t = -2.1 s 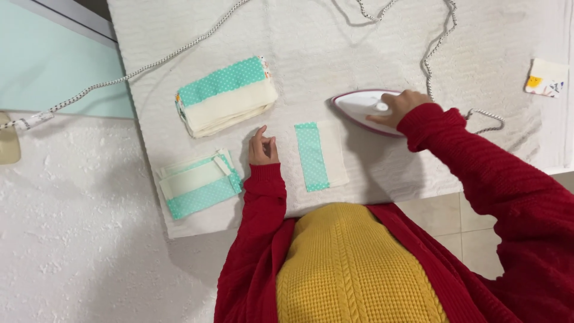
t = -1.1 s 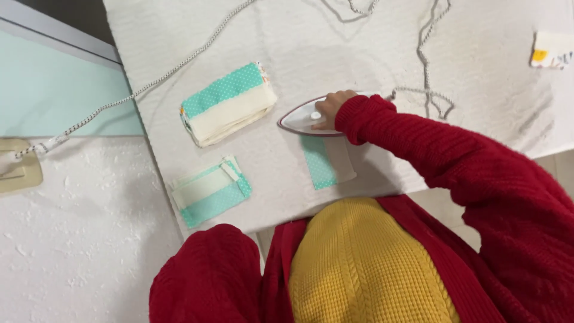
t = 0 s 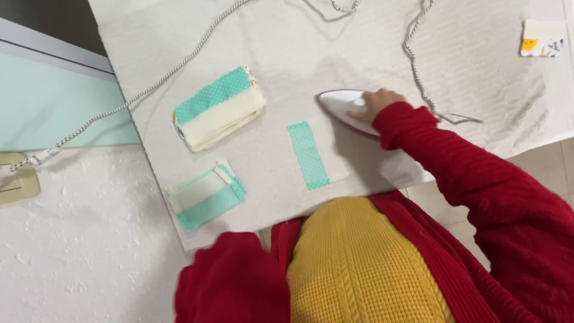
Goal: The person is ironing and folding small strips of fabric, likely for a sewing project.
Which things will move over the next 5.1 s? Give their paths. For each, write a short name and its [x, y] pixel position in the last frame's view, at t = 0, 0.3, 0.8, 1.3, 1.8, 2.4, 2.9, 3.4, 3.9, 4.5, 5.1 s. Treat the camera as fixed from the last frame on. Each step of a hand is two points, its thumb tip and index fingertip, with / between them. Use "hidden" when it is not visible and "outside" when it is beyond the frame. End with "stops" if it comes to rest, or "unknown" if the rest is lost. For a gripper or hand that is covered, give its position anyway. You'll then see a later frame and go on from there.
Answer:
white and magenta iron: [361, 113] [386, 106] [405, 100] [405, 100] [405, 100] [405, 100] [413, 87] [414, 91] [420, 89] [367, 102] [343, 92]
teal dotted and cream fabric strip: [317, 153] [317, 153] [328, 156] [318, 148] [229, 178] [212, 186] stops
teal dotted and cream fabric strip: [219, 106] [219, 106] [219, 106] [219, 106] [219, 106] [219, 106] [225, 91] [227, 92] [335, 112] [342, 122] [342, 122]
left hand: [295, 142]/[293, 138] [303, 126]/[302, 120] [318, 124]/[314, 121] [304, 142]/[298, 133] [194, 201]/[182, 199] [270, 94]/[265, 82] [269, 94]/[262, 87] [255, 85]/[254, 85] [362, 134]/[361, 127] [303, 114]/[292, 104] [288, 118]/[282, 108]
right hand: [348, 115]/[369, 105] [371, 105]/[399, 90] [355, 144]/[356, 133] [327, 162]/[327, 150] [244, 164]/[243, 149] [305, 141]/[310, 136] [414, 89]/[430, 66] [409, 92]/[427, 82] [420, 92]/[444, 84] [366, 108]/[383, 97] [343, 99]/[358, 85]

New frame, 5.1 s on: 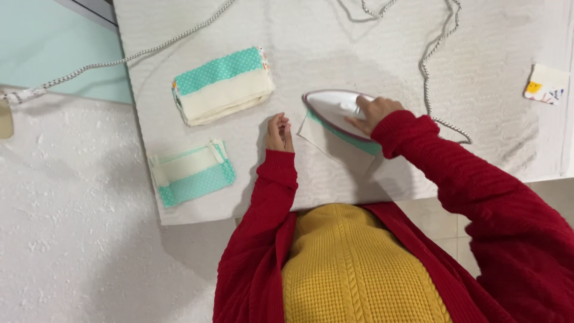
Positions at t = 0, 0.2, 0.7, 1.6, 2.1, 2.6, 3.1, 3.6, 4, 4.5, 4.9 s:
white and magenta iron: [347, 114] [343, 114] [383, 143] [369, 133] [342, 125] [356, 139] [425, 117] [440, 118] stops
teal dotted and cream fabric strip: [339, 141] [339, 141] [340, 140] [338, 139] [331, 147] [331, 147] [347, 143] [346, 117] [336, 130] [351, 131] [358, 132]
left hand: [287, 127]/[283, 116] [287, 126]/[282, 115] [316, 120]/[304, 120] [313, 114]/[305, 118] [294, 131]/[292, 134] [296, 130]/[293, 125] [318, 128]/[309, 126] [328, 104]/[331, 94] [307, 116]/[316, 95] [302, 123]/[300, 119] [299, 123]/[292, 135]
right hand: [345, 120]/[361, 108] [340, 119]/[357, 106] [384, 148]/[401, 137] [367, 140]/[385, 130] [338, 130]/[354, 119] [354, 145]/[371, 138] [428, 112]/[447, 111] [391, 122]/[416, 91] [374, 126]/[343, 121] [404, 108]/[397, 124] [424, 102]/[416, 118]

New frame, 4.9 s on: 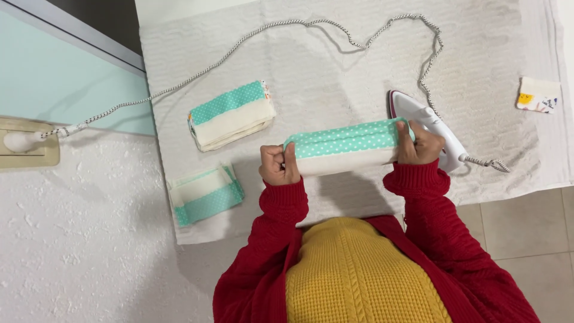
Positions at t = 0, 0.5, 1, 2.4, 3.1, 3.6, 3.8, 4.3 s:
white and magenta iron: [427, 132] [427, 132] [427, 132] [371, 152] [329, 158] [396, 147] [417, 134] [430, 138]
teal dotted and cream fabric strip: [343, 148] [329, 125] [332, 151] [332, 151] [332, 151] [332, 151] [332, 151] [337, 173]
left hand: [290, 142]/[284, 154] [290, 137]/[286, 133] [291, 166]/[292, 163] [299, 160]/[289, 155] [284, 159]/[281, 154] [307, 145]/[302, 134] [308, 148]/[301, 139] [331, 164]/[326, 158]
right hand: [402, 119]/[399, 134] [367, 126]/[364, 119] [389, 147]/[388, 142] [368, 148]/[384, 147] [322, 154]/[336, 148] [395, 141]/[410, 136] [418, 129]/[437, 122] [384, 164]/[362, 187]

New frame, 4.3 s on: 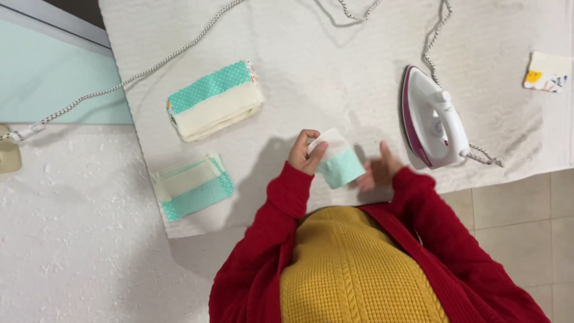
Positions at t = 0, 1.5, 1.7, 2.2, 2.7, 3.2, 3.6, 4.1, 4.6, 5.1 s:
white and magenta iron: [433, 118] [433, 118] [433, 118] [433, 118] [433, 118] [430, 110] [421, 113] [381, 102] [377, 97] [367, 94]
teal dotted and cream fabric strip: [335, 158] [330, 137] [331, 137] [332, 137] [332, 137] [332, 135] [332, 136] [333, 137] [337, 136] [337, 136]
left hand: [329, 147]/[324, 140] [317, 104]/[318, 99] [314, 104]/[319, 101] [313, 108]/[321, 102] [312, 108]/[320, 101] [306, 107]/[325, 98] [308, 108]/[324, 97] [310, 108]/[324, 97] [305, 106]/[312, 103] [305, 105]/[309, 97]
right hand: [385, 143]/[361, 167] [342, 99]/[341, 87] [343, 100]/[340, 93] [345, 103]/[339, 99] [345, 102]/[338, 97] [415, 89]/[419, 77] [415, 104]/[438, 96] [371, 115]/[389, 95] [370, 108]/[385, 90] [361, 106]/[374, 87]

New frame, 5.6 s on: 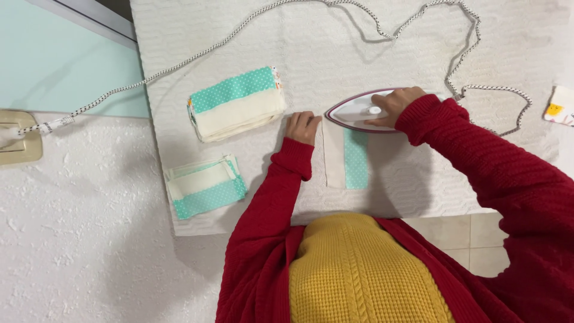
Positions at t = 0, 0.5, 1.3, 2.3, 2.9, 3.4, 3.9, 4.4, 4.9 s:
white and magenta iron: [372, 110] [352, 107] [349, 110] [347, 106] [368, 105] [423, 98] [351, 106] [349, 105] [346, 102]
left hand: [314, 122]/[320, 117] [311, 146]/[309, 136] [314, 147]/[312, 140] [312, 146]/[312, 138] [303, 140]/[302, 131] [298, 140]/[300, 135] [300, 143]/[298, 135] [301, 143]/[296, 132] [302, 142]/[295, 130]
right hand: [365, 124]/[379, 104] [345, 119]/[354, 100] [343, 125]/[354, 106] [339, 117]/[350, 100] [358, 113]/[368, 93] [410, 103]/[430, 82] [340, 117]/[354, 100] [339, 116]/[354, 97] [338, 112]/[351, 92]

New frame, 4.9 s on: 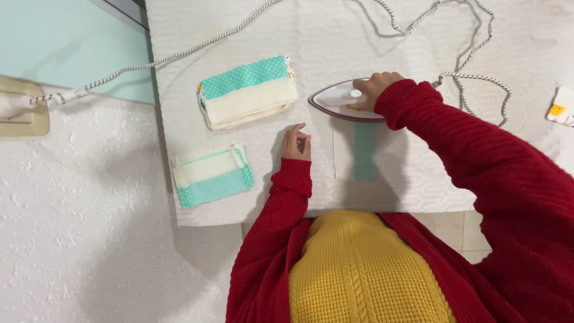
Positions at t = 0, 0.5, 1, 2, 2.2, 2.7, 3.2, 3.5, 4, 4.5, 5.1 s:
white and magenta iron: [355, 100] [354, 99] [361, 100] [345, 101] [345, 101] [348, 100] [403, 118] [417, 123] [425, 127] stops
teal dotted and cream fabric strip: [355, 146] [355, 146] [355, 146] [355, 146] [355, 146] [355, 146] [355, 146] [341, 153] [345, 155] [327, 154] [329, 148]
left hand: [309, 137]/[304, 124] [309, 138]/[304, 126] [308, 141]/[306, 129] [307, 142]/[303, 131] [307, 143]/[302, 132] [307, 141]/[303, 130] [333, 115]/[333, 111] [340, 119]/[337, 116] [351, 129]/[348, 125] [305, 180]/[294, 164] [321, 183]/[321, 179]
right hand: [347, 108]/[361, 90] [345, 106]/[360, 91] [351, 105]/[365, 88] [341, 111]/[355, 96] [342, 112]/[355, 97] [346, 109]/[357, 92] [393, 117]/[413, 104] [407, 121]/[436, 107] [361, 155]/[380, 129] [351, 134]/[347, 122] [339, 124]/[336, 113]

